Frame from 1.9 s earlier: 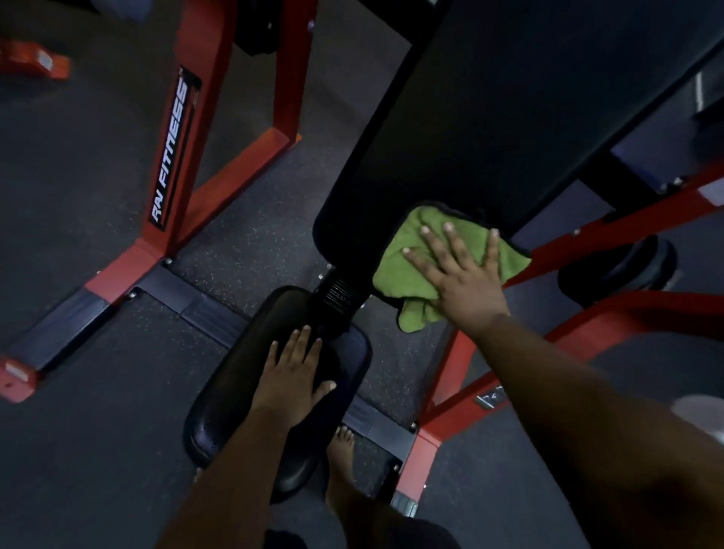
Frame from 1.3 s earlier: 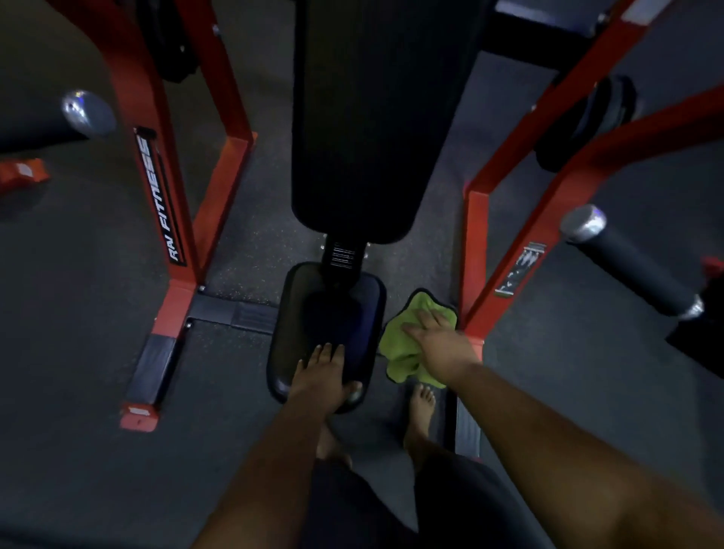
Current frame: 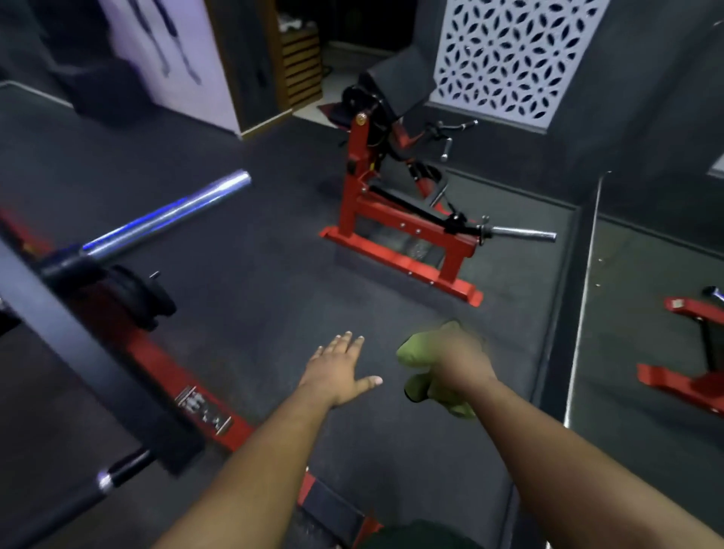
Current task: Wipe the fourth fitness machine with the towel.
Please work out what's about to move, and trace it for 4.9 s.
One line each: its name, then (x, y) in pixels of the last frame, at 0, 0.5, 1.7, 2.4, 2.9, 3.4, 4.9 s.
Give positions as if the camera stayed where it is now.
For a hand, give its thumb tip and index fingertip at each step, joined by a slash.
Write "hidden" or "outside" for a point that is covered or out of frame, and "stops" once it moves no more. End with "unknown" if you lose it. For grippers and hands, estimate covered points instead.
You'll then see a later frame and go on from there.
green and dark gray towel: (437, 366) (449, 240) (364, 104) (350, 70) (359, 58) (368, 67) (397, 91)
left hand: (382, 371)/(361, 327) (405, 238)/(383, 210) (338, 98)/(329, 82) (326, 67)/(325, 58) (338, 54)/(345, 46) (364, 60)/(374, 56) (380, 61)/(391, 59)
right hand: (435, 362)/(429, 336) (445, 243)/(441, 225) (365, 103)/(366, 88) (350, 60)/(356, 54) (361, 53)/(370, 47) (367, 55)/(382, 64) (399, 79)/(407, 91)

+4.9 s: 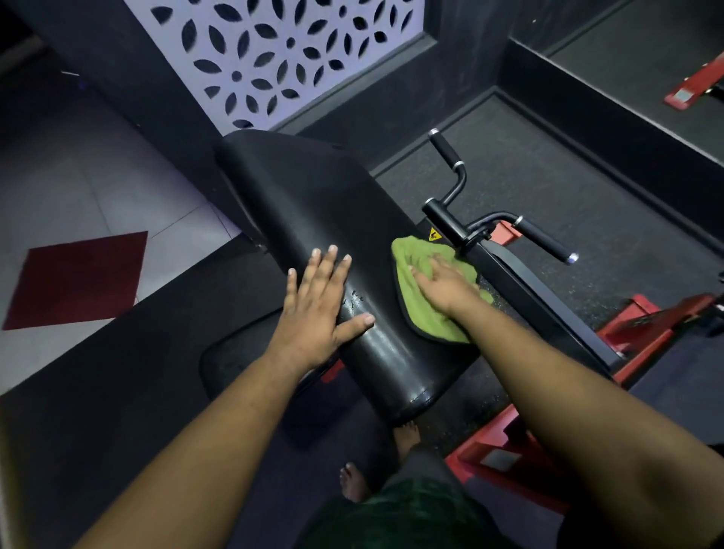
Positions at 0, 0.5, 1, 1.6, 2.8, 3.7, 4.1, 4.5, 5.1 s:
green and dark gray towel: (434, 289) (361, 286) (322, 223) (345, 171) (451, 294) (356, 327) (370, 354) (316, 293) (318, 309)
left hand: (372, 316)/(344, 254) (298, 249)/(271, 217) (257, 182)/(245, 158) (278, 171)/(252, 143) (307, 216)/(296, 183) (301, 230)/(315, 196) (268, 218)/(311, 200) (268, 217)/(313, 205) (265, 226)/(304, 218)
right hand: (408, 266)/(426, 254) (318, 259)/(331, 223) (286, 189)/(305, 171) (322, 145)/(346, 146) (429, 282)/(459, 289) (301, 296)/(355, 271) (331, 312)/(393, 315) (300, 262)/(346, 277) (329, 279)/(346, 336)

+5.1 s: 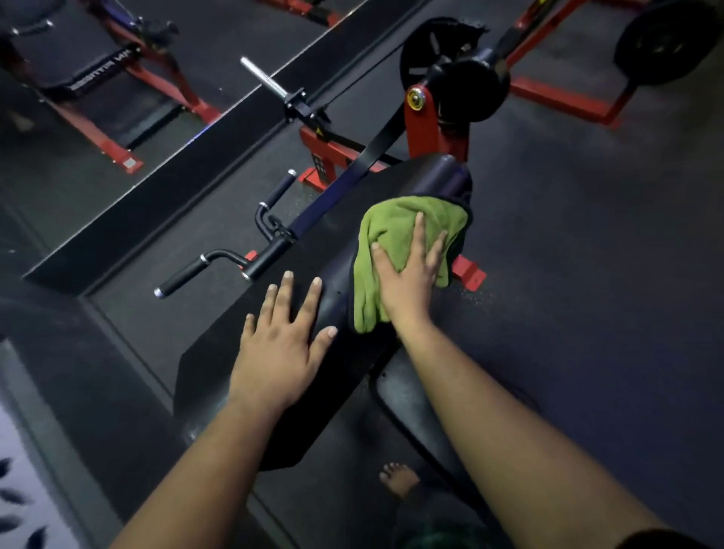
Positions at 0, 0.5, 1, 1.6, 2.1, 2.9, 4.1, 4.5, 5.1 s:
green and dark gray towel: (403, 251) (412, 261) (457, 254) (397, 329) (316, 337) (300, 414) (514, 476) (501, 419) (428, 365)
left hand: (329, 325)/(314, 280) (361, 310)/(352, 254) (362, 308)/(357, 253) (293, 378)/(294, 320) (226, 463)/(216, 387) (228, 477)/(205, 400) outside/(398, 523) (477, 467)/(434, 458) (462, 442)/(428, 443)
right hand: (373, 243)/(421, 212) (392, 253)/(437, 228) (437, 253)/(437, 254) (374, 332)/(384, 322) (275, 348)/(312, 309) (276, 441)/(305, 396) (538, 497)/(515, 453) (509, 448)/(487, 408) (416, 374)/(404, 347)

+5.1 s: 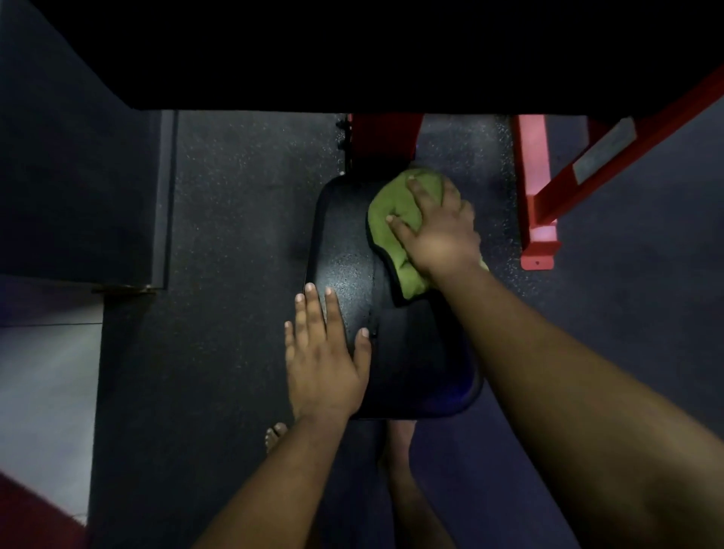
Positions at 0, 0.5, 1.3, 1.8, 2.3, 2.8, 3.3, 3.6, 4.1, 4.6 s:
green and dark gray towel: (415, 229) (432, 304) (421, 257) (413, 260) (375, 244) (422, 355) (441, 358) (445, 331) (447, 303) (377, 224)
left hand: (357, 330)/(322, 293) (357, 331)/(322, 295) (359, 334)/(323, 296) (360, 334)/(324, 294) (311, 400)/(291, 353) (323, 390)/(309, 337) (343, 377)/(324, 321) (364, 338)/(341, 285) stops
right hand: (391, 218)/(413, 182) (403, 284)/(422, 241) (376, 266)/(382, 223) (387, 292)/(389, 239) (318, 253)/(334, 211) (398, 402)/(393, 338) (423, 374)/(446, 325) (429, 305)/(454, 265) (425, 279)/(450, 240) (344, 241)/(335, 197)

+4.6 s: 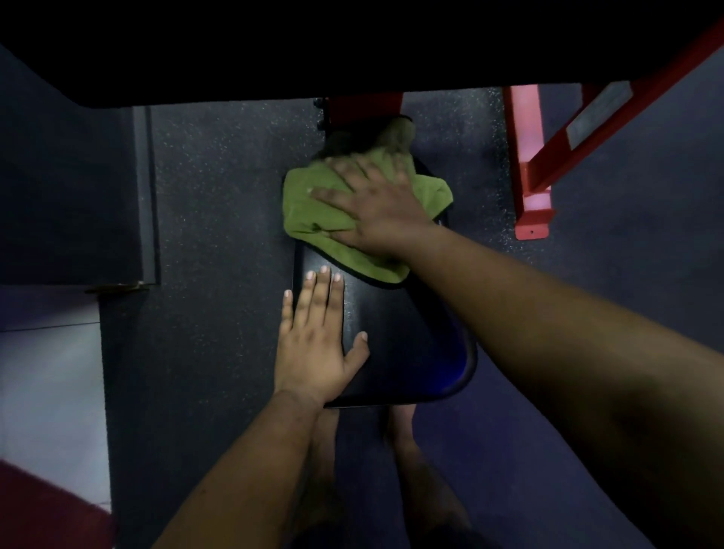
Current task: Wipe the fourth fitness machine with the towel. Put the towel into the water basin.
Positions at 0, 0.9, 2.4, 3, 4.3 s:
green and dark gray towel: (362, 211) outside hidden hidden hidden
left hand: (359, 331)/(330, 277) outside/(544, 455) unknown
right hand: (330, 231)/(317, 186) outside unknown

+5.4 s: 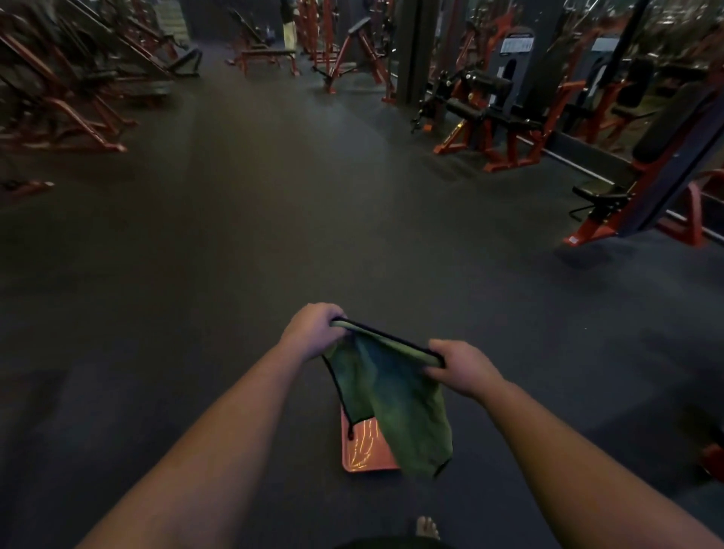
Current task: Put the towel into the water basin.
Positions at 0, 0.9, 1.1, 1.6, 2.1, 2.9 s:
green and dark gray towel: (393, 391) (436, 328) (426, 318) (416, 258) (400, 339) (382, 418)
left hand: (350, 333)/(344, 331) (422, 317)/(426, 311) (425, 298)/(430, 293) (401, 218)/(408, 213) (382, 317)/(377, 317) (364, 422)/(364, 421)
right hand: (422, 368)/(436, 362) (431, 280)/(437, 292) (435, 293)/(429, 284) (439, 249)/(428, 247) (411, 308)/(423, 316) (398, 419)/(396, 415)

